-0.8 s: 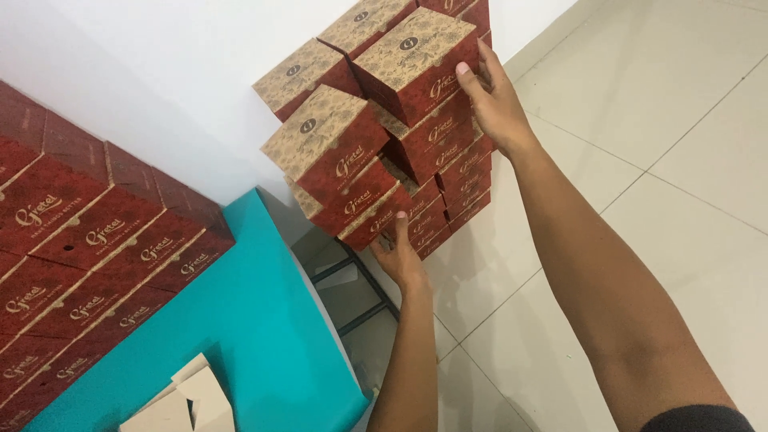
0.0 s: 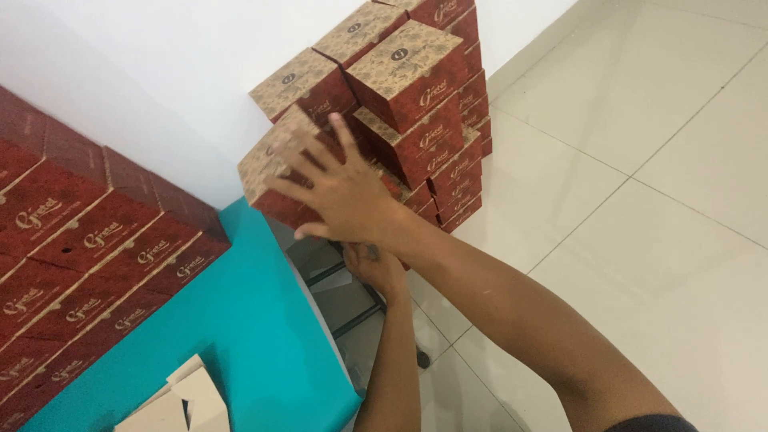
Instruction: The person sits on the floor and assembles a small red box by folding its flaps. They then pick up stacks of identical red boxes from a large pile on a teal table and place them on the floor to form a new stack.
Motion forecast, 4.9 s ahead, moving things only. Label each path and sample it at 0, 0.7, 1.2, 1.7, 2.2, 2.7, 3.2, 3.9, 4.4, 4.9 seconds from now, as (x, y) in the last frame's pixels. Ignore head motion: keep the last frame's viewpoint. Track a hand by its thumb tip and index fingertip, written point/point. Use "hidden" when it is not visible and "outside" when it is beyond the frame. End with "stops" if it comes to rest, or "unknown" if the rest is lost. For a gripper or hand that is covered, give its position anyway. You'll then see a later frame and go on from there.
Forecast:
stack of red boxes with tan lids: (300, 174) (325, 169) (351, 151) (356, 142) (358, 142) (355, 144) (352, 147) (338, 155) stops
stack of red boxes with tan lids: (416, 96) (416, 96) (423, 81) (429, 79) (424, 84) (421, 88) (420, 87) (413, 96) stops
left hand: (371, 231)/(360, 228) (359, 204)/(317, 210) (368, 207)/(331, 201) (377, 204)/(337, 194) (365, 195)/(331, 186) (359, 184)/(318, 177) (367, 199)/(327, 198) (390, 226)/(365, 235) (389, 226)/(366, 233) (443, 261)/(399, 258)
right hand: (296, 236)/(264, 182) (330, 162)/(314, 151) (466, 94)/(481, 69) (459, 114)/(469, 93) (458, 34)/(447, 25) (454, 42)/(440, 31) (471, 76)/(469, 74) (471, 133)/(473, 140) (468, 156)/(475, 162) (499, 204)/(504, 192)

